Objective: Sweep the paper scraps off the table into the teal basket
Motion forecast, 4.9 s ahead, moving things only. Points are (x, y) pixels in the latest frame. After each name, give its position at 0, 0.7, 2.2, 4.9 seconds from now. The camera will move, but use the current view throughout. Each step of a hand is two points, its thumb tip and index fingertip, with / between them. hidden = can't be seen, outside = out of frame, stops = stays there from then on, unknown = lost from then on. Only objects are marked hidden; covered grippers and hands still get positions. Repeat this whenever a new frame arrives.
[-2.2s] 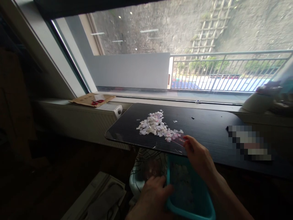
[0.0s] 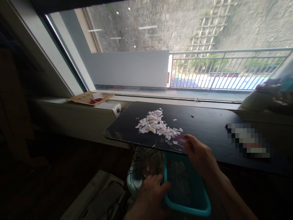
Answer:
pink translucent plastic protractor: (180, 140) (174, 141) (182, 140) (192, 147)
left hand: (168, 210)/(169, 193) (169, 211)/(171, 195) (163, 203)/(164, 191) unknown
right hand: (187, 143)/(184, 138) (182, 145)/(178, 139) (191, 143)/(188, 138) (201, 149)/(196, 147)

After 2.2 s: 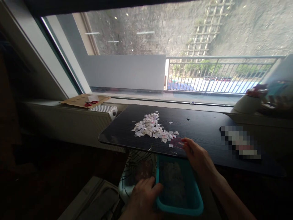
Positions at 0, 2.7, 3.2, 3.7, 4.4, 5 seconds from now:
pink translucent plastic protractor: (179, 143) (188, 149) (189, 157) (182, 131) (179, 134) (177, 132)
right hand: (187, 146)/(184, 141) (196, 151)/(192, 149) (200, 164)/(196, 157) (187, 133)/(186, 132) (185, 134)/(184, 132) (184, 135)/(182, 132)

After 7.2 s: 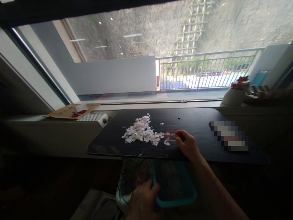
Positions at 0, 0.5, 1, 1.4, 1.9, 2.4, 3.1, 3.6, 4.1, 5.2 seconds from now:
pink translucent plastic protractor: (170, 136) (170, 134) (170, 136) (171, 136) (176, 141) (178, 147) (181, 152) (181, 154) (166, 141) (174, 136)
right hand: (177, 136)/(175, 135) (176, 135)/(174, 133) (177, 137)/(175, 136) (178, 138)/(176, 136) (182, 141)/(179, 139) (187, 152)/(185, 151) (189, 157)/(186, 155) (191, 161)/(188, 158) (172, 144)/(170, 143) (181, 139)/(178, 137)

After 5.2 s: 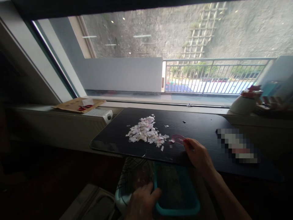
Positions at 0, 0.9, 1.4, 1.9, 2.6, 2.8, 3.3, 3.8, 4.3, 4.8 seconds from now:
pink translucent plastic protractor: (179, 139) (181, 144) (183, 149) (186, 150) (186, 148) (189, 152) (179, 143) (168, 150) (176, 150) (170, 155)
left hand: (158, 213)/(159, 199) (157, 212)/(159, 198) (159, 211)/(159, 197) (158, 210)/(160, 196) (158, 209)/(161, 196) (158, 210)/(161, 196) (159, 211)/(161, 199) (162, 219)/(162, 203) outside/(165, 210) outside/(166, 208)
right hand: (185, 143)/(183, 141) (189, 150)/(187, 149) (190, 152)/(188, 151) (194, 155)/(192, 155) (193, 154)/(191, 152) (198, 156)/(195, 155) (184, 149)/(182, 147) (178, 153)/(176, 152) (183, 157)/(181, 154) (177, 163)/(175, 161)

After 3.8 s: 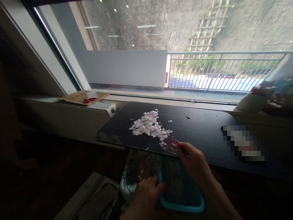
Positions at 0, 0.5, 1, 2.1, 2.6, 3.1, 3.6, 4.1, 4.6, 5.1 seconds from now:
pink translucent plastic protractor: (172, 144) (180, 145) (173, 150) (166, 151) (168, 147) (165, 150) (168, 148) (168, 144) (192, 150) (194, 160)
left hand: (163, 209)/(164, 194) (170, 219)/(166, 200) (167, 218)/(167, 199) (171, 215)/(168, 198) (169, 215)/(168, 198) (170, 216)/(168, 197) (170, 215)/(168, 198) (167, 217)/(168, 198) (165, 210)/(166, 196) (160, 210)/(163, 197)
right hand: (181, 148)/(179, 147) (187, 152)/(185, 150) (181, 157)/(178, 155) (176, 157)/(172, 156) (174, 153)/(172, 152) (173, 153)/(170, 154) (175, 155)/(172, 153) (176, 148)/(174, 148) (203, 158)/(200, 157) (204, 165)/(201, 163)

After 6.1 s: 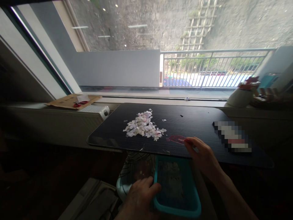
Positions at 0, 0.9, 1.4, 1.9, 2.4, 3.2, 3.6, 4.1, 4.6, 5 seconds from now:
pink translucent plastic protractor: (178, 139) (164, 146) (164, 135) (172, 134) (165, 136) (170, 141) (169, 141) (167, 143) (164, 138) (163, 143)
left hand: (156, 211)/(158, 197) (163, 214)/(163, 195) (166, 216)/(162, 193) (164, 211)/(161, 193) (164, 216)/(162, 195) (162, 213)/(162, 195) (163, 212)/(162, 194) (164, 214)/(162, 194) (166, 215)/(163, 194) (166, 216)/(163, 195)
right hand: (188, 144)/(185, 143) (171, 152)/(169, 152) (172, 138)/(170, 137) (177, 137)/(175, 137) (173, 140)/(171, 140) (177, 144)/(175, 143) (176, 145)/(173, 144) (175, 146)/(172, 146) (171, 141)/(169, 141) (171, 146)/(169, 146)

